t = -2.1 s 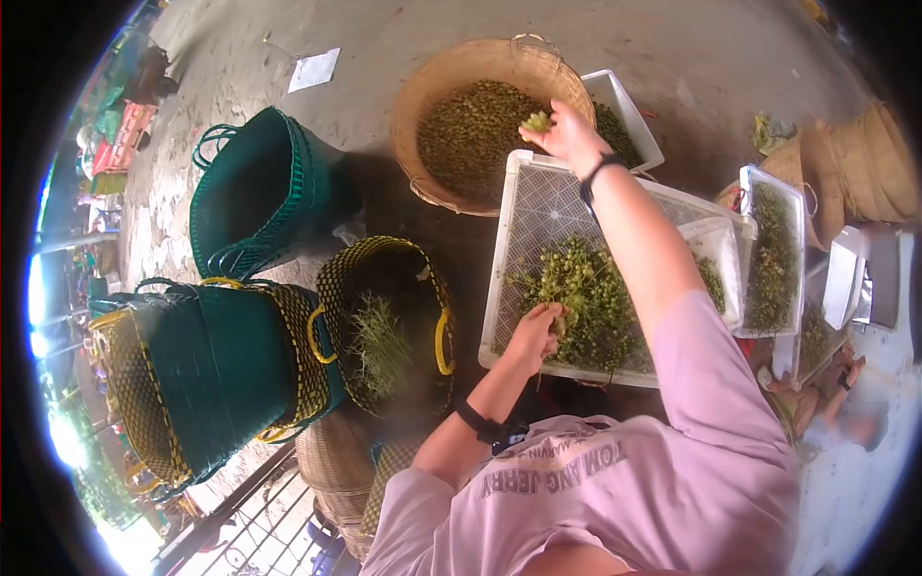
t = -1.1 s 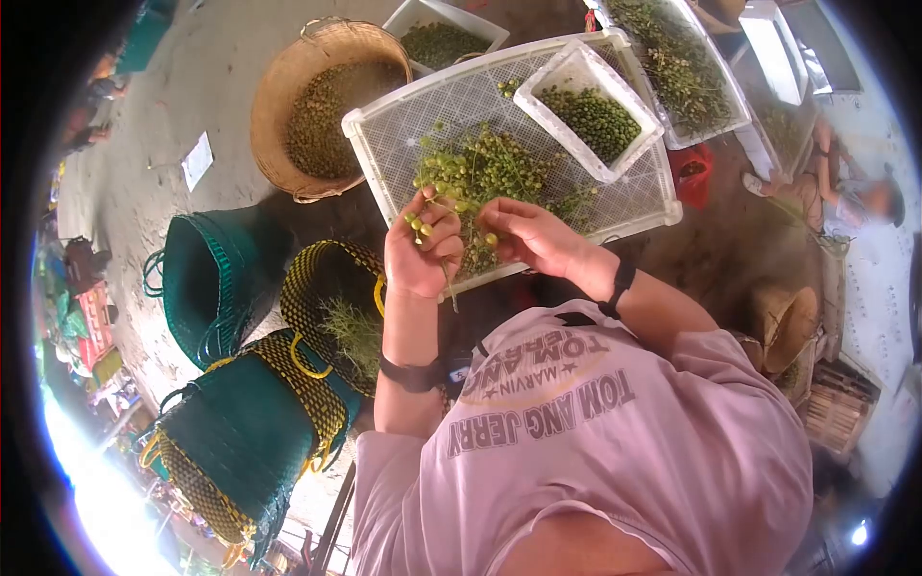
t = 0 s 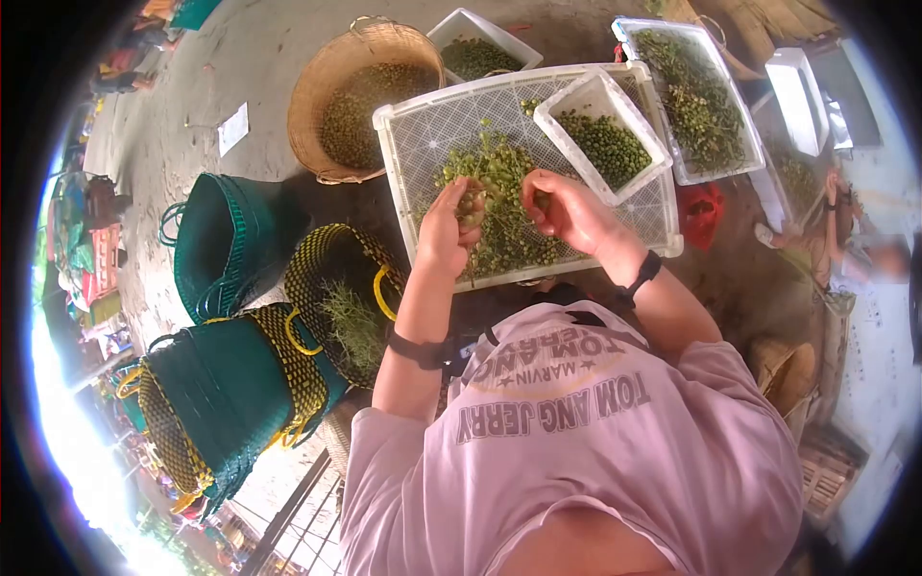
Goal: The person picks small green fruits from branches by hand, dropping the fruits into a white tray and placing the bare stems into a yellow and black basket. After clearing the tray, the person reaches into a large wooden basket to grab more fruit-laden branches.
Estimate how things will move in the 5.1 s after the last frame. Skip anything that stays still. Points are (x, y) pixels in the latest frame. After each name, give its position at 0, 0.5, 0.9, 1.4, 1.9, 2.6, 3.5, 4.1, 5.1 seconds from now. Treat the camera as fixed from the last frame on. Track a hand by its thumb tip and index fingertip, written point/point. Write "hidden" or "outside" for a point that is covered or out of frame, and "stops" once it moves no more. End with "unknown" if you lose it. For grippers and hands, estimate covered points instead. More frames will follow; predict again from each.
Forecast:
green fruit branch with long stem: (477, 199) (481, 193) (472, 183) (474, 200) (487, 204) (473, 206) (463, 191) (475, 178) (477, 173)
left hand: (461, 183)/(472, 187) (465, 184)/(477, 191) (483, 205)/(474, 203) (477, 215)/(471, 215) (484, 238)/(492, 212) (490, 241)/(473, 216) (437, 173)/(487, 175) (467, 179)/(496, 176) (478, 183)/(484, 183)
right hand: (537, 181)/(532, 191) (516, 185)/(512, 195) (483, 192)/(479, 177) (512, 179)/(497, 192) (508, 188)/(494, 190) (496, 197)/(486, 199) (526, 171)/(514, 176) (485, 203)/(490, 206) (496, 197)/(496, 214)

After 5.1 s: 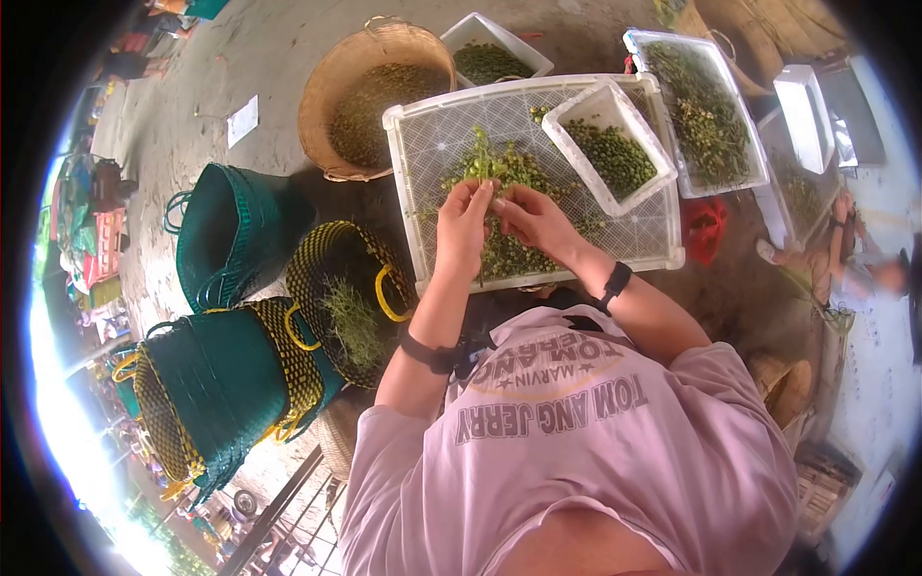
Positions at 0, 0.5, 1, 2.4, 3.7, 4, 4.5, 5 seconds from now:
green fruit branch with long stem: (486, 176) (452, 196) (416, 193) hidden hidden hidden hidden hidden
branch with yellowish fruits: hidden hidden hidden hidden (502, 183) (517, 195) (522, 194) (513, 210)
handful of yellow-green fruits: hidden hidden hidden hidden hidden (535, 164) (536, 175) (532, 187)
left hand: (486, 185)/(492, 186) (440, 187)/(436, 193) (402, 196)/(401, 202) (472, 158)/(465, 154) (473, 139)/(486, 144) (492, 146)/(505, 151) (518, 164)/(523, 170) (492, 159)/(505, 164)
right hand: (504, 200)/(502, 217) (525, 169)/(517, 188) (444, 187)/(447, 195) (512, 186)/(515, 177) (541, 141)/(522, 146) (546, 137)/(520, 157) (544, 147)/(535, 157) (540, 164)/(526, 172)

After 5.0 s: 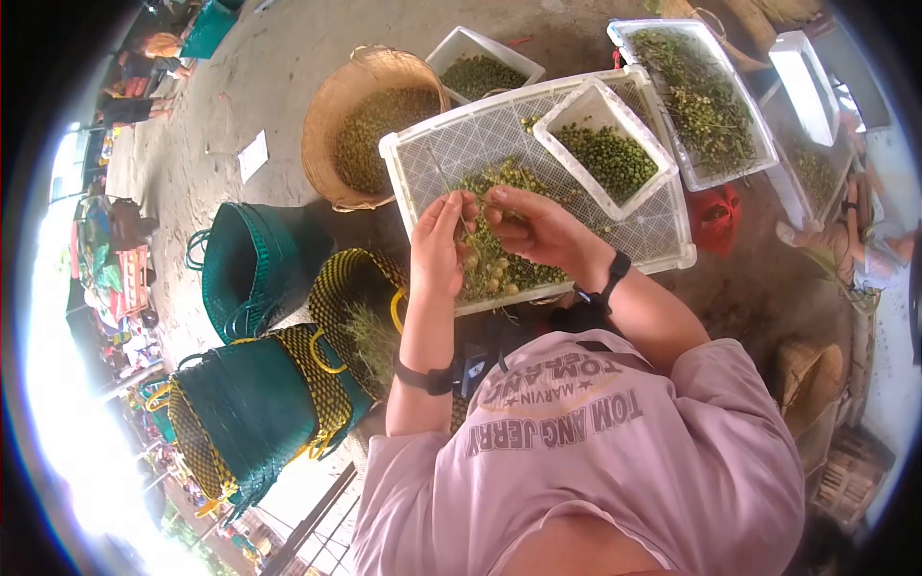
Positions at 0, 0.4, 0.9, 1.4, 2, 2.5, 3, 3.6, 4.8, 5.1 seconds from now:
branch with yellowish fruits: (481, 242) (477, 238) (460, 237) (437, 223) (412, 230) (407, 231) (439, 233) (429, 207) (459, 202) (463, 204)
handful of yellow-green fruits: (497, 216) (504, 222) (514, 231) (522, 238) hidden hidden hidden (510, 247) (502, 236) (500, 234)
left hand: (453, 195)/(469, 196) (445, 196)/(461, 196) (424, 195)/(436, 193) (389, 201)/(404, 194) (374, 208)/(391, 201) (388, 219)/(398, 214) (404, 206)/(416, 204) (384, 208)/(396, 192) (429, 201)/(436, 192) (429, 202)/(435, 195)
right hand: (502, 192)/(490, 202) (500, 205)/(489, 205) (491, 240)/(487, 257) (514, 212)/(505, 224) (493, 229)/(498, 237) (468, 253)/(474, 264) (495, 235)/(499, 241) (504, 226)/(499, 241) (468, 208)/(468, 204) (486, 209)/(482, 219)

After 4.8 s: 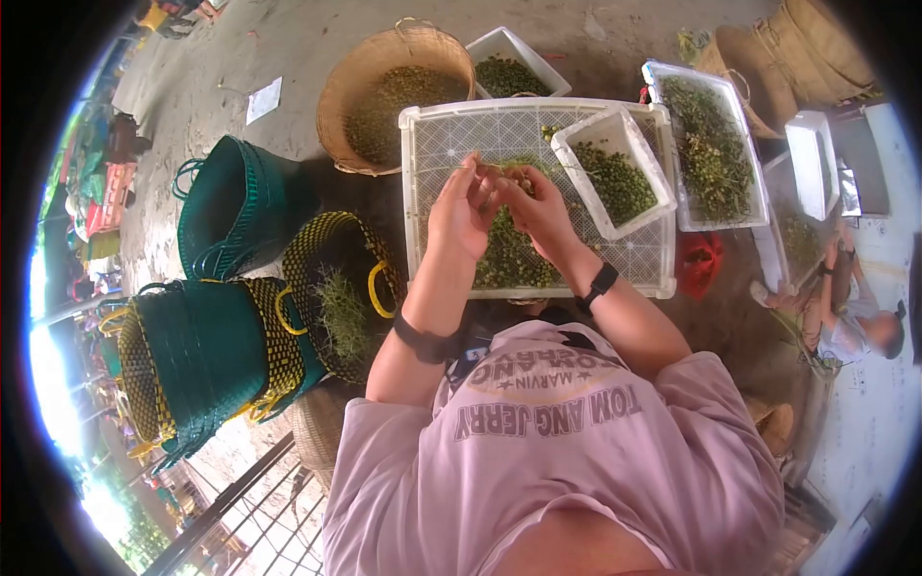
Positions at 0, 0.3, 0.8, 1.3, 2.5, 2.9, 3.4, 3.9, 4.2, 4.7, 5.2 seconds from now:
branch with yellowish fruits: (494, 173) (495, 176) (480, 168) (408, 160) (326, 282) hidden hidden hidden hidden hidden hidden
leafy green fruit sprig: hidden hidden hidden hidden hidden hidden hidden (517, 206) (503, 208) (487, 207) (499, 189)
handful of yellow-green fruits: (525, 215) (524, 213) (507, 195) (435, 174) hidden hidden hidden hidden hidden hidden hidden
left hand: (466, 164)/(473, 158) (462, 167)/(468, 162) (444, 164)/(454, 160) (388, 163)/(397, 160) (317, 292)/(322, 295) (372, 274)/(377, 275) (473, 219)/(489, 224) (517, 214)/(515, 209) (485, 186)/(490, 190) (476, 158)/(486, 170) (492, 157)/(500, 173)
right hand: (503, 180)/(500, 178) (516, 187)/(509, 195) (508, 168)/(493, 176) (429, 152)/(422, 166) (431, 120)/(424, 127) (537, 247)/(535, 251) (534, 209)/(541, 207) (520, 217)/(523, 213) (545, 214)/(544, 210) (537, 190)/(527, 193) (536, 154)/(516, 160)

